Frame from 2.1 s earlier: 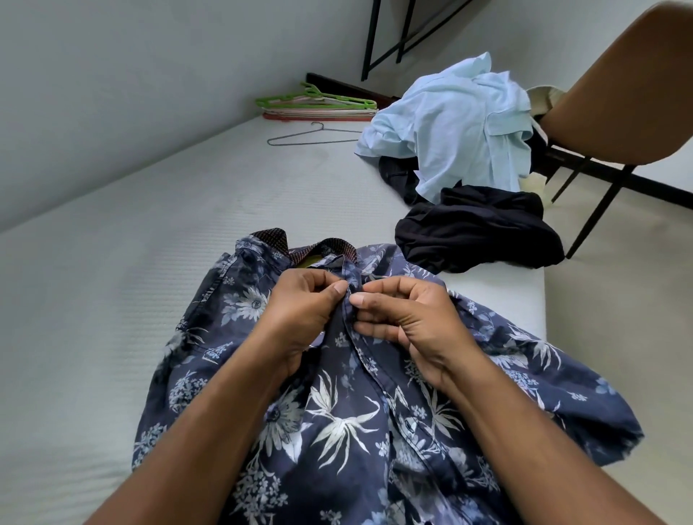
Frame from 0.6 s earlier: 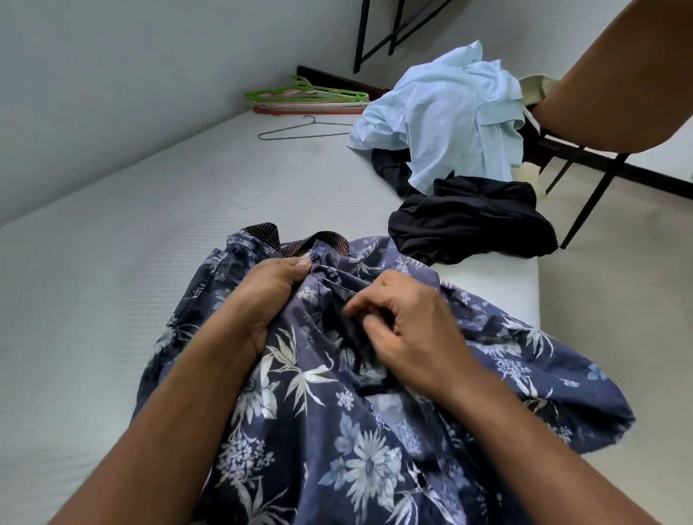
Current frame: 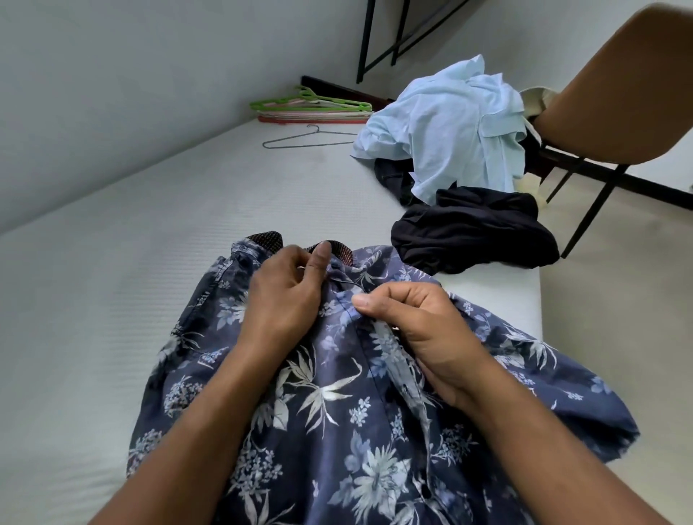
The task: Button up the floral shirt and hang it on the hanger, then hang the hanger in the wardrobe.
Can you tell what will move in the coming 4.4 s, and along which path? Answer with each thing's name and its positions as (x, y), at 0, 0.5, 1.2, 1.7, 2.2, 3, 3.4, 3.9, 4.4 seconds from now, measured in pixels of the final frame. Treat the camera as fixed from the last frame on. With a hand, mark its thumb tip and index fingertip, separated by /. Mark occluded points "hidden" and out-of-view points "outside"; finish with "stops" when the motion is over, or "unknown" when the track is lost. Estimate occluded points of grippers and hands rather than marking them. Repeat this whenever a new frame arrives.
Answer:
navy floral shirt: (352, 390) (364, 387) (365, 381) (368, 384) (367, 386) (364, 399) (360, 410) (366, 399) (359, 398)
left hand: (330, 243)/(322, 275) (384, 297)/(364, 300) (350, 310)/(336, 315) (371, 309)/(362, 311) (366, 306)/(356, 311) (372, 315)/(364, 319) (376, 303)/(375, 316) (354, 278)/(359, 299) (344, 283)/(356, 301)
right hand: (354, 302)/(356, 315) (377, 275)/(370, 289) (404, 308)/(412, 287) (381, 298)/(404, 291) (377, 306)/(395, 285) (380, 317)/(400, 295) (393, 301)/(401, 295) (396, 299)/(416, 301) (394, 336)/(392, 329)

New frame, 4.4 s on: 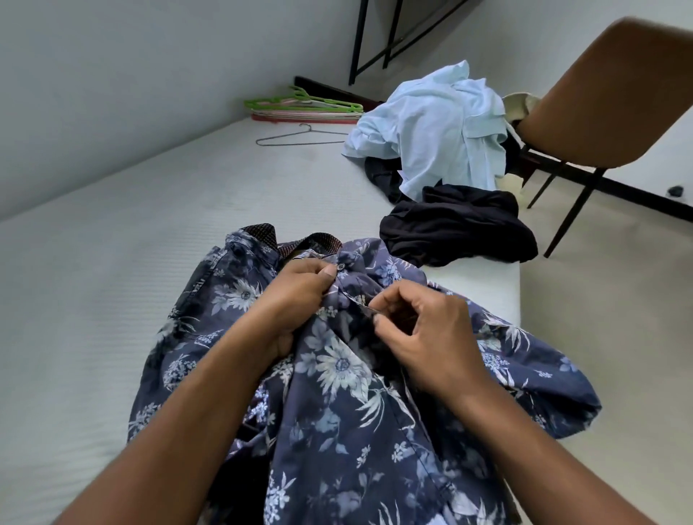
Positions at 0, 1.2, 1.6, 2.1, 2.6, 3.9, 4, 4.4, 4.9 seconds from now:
navy floral shirt: (346, 373) (357, 367) (342, 343) (351, 331) (344, 332) (339, 332) (339, 333) (337, 334) (332, 336)
left hand: (334, 268)/(345, 285) (340, 354)/(301, 293) (298, 253)/(300, 251) (347, 267)/(351, 270) (355, 277)/(350, 280) (345, 274)/(339, 278) (346, 277)/(338, 280) (342, 283)/(334, 287) (343, 281)/(339, 291)
right hand: (379, 317)/(377, 309) (381, 273)/(372, 294) (362, 265)/(373, 283) (365, 251)/(364, 275) (359, 264)/(353, 270) (353, 280)/(367, 270) (351, 284)/(366, 272) (352, 284)/(367, 270) (345, 288)/(353, 274)

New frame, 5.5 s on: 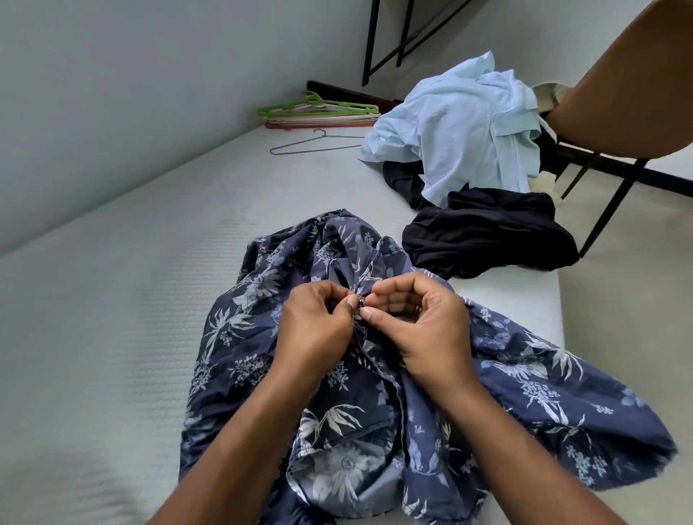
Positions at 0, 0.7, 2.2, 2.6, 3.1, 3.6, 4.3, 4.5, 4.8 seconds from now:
navy floral shirt: (357, 368) (364, 363) (367, 347) (363, 349) (386, 359) (376, 357) (372, 356) (376, 356) (377, 355)
left hand: (353, 295)/(358, 302) (362, 293)/(366, 305) (358, 306)/(365, 305) (357, 279)/(359, 275) (397, 316)/(396, 306) (434, 307)/(420, 314) (422, 312)/(413, 308) (414, 314)/(408, 308) (409, 316)/(402, 314)
right hand: (362, 313)/(379, 290) (380, 291)/(376, 303) (427, 302)/(432, 286) (443, 318)/(436, 309) (469, 294)/(469, 266) (426, 312)/(444, 278) (417, 311)/(444, 286) (417, 315)/(441, 286) (418, 316)/(441, 287)

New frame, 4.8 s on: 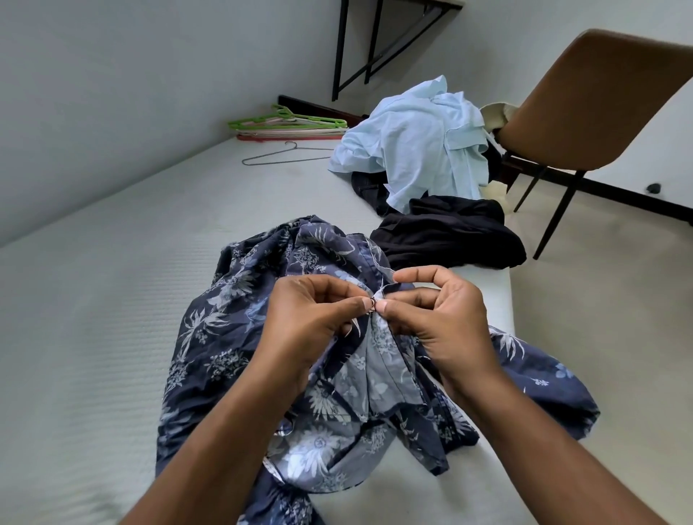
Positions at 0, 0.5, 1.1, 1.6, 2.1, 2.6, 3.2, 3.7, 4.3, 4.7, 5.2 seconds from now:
navy floral shirt: (352, 357) (346, 361) (341, 364) (351, 360) (351, 360) (334, 368) (317, 345) stops
thin metal wire hanger: (292, 155) (292, 155) (292, 155) (292, 155) (292, 155) (292, 155) (292, 155) (292, 155) (241, 201) (235, 212) (332, 272)
left hand: (370, 305)/(365, 304) (366, 313)/(361, 309) (364, 312)/(357, 307) (362, 309)/(359, 286) (344, 297)/(341, 302) (314, 297)/(306, 291) (279, 200)/(267, 189) (279, 223)/(252, 196) (217, 236)/(221, 244) (165, 253)/(187, 248) (207, 224)/(232, 252)
right hand: (379, 305)/(398, 280) (378, 314)/(390, 294) (373, 311)/(378, 298) (379, 319)/(374, 310) (380, 294)/(403, 275) (365, 378)/(360, 389) (297, 216)/(301, 210) (258, 170)/(256, 146) (227, 246)/(215, 246) (235, 198)/(234, 150) (361, 230)/(357, 256)

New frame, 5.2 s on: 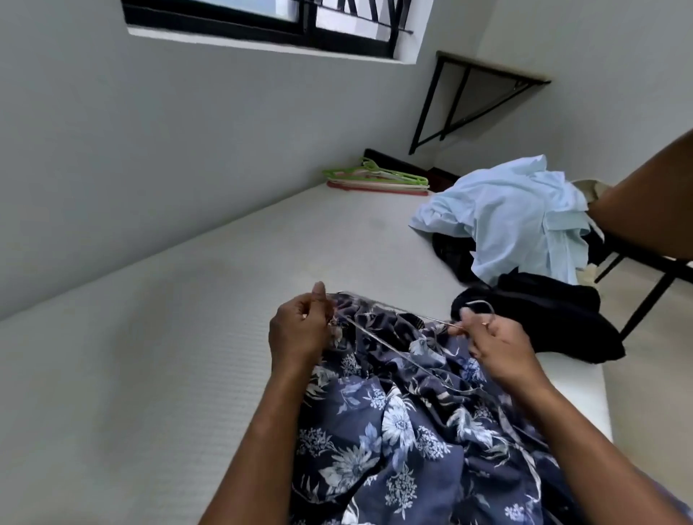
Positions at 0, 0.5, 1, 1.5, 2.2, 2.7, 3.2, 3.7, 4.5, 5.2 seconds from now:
navy floral shirt: (406, 428) (461, 452) (421, 456) (428, 469) (472, 450) (492, 343) (557, 24) (398, 333) (323, 404) (330, 384)
thin metal wire hanger: (417, 338) (522, 344) (467, 337) (511, 341) (501, 295) (561, 136) outside outside outside (418, 184)
left hand: (324, 281)/(336, 307) (425, 451)/(395, 451) (390, 333)/(339, 337) (357, 339)/(343, 329) (546, 273)/(511, 270) outside unknown
right hand: (465, 308)/(454, 331) (563, 320)/(539, 335) (486, 354)/(477, 378) (544, 336)/(530, 367) (490, 322)/(506, 307) (560, 147)/(593, 137) unknown

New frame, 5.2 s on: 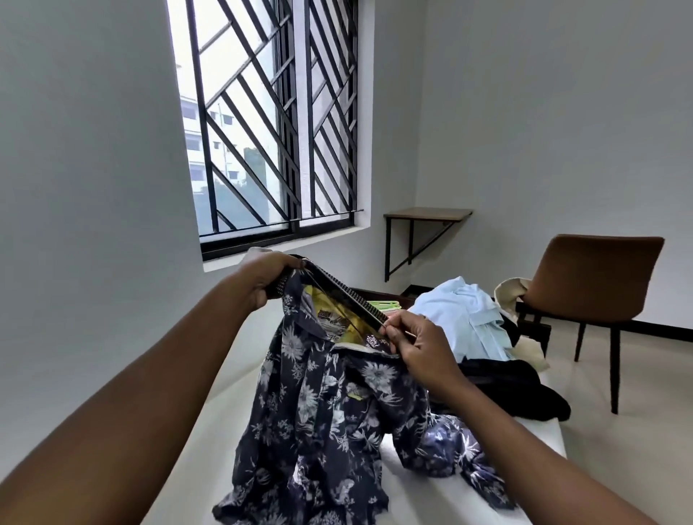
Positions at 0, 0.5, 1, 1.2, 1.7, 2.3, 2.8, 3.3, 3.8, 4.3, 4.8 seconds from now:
navy floral shirt: (330, 417) (345, 419) (358, 397) (366, 384) (371, 371) (373, 386) (390, 389) (446, 362) (670, 169) outside hidden
thin metal wire hanger: (363, 325) (362, 317) (395, 268) (405, 261) (403, 248) (399, 253) (440, 243) (495, 248) outside outside hidden
left hand: (303, 267)/(294, 266) (319, 272)/(312, 277) (320, 270)/(302, 245) (309, 264)/(305, 260) (326, 222)/(321, 244) (373, 228)/(372, 214) (320, 290)/(306, 285) (448, 248)/(438, 247) (622, 55)/(632, 51) outside unknown
right hand: (389, 330)/(386, 338) (372, 296)/(383, 285) (399, 230)/(410, 223) (410, 218)/(420, 216) (405, 202)/(427, 201) (389, 204)/(411, 200) (437, 179)/(447, 205) (503, 194)/(492, 221) outside/(692, 37) outside unknown

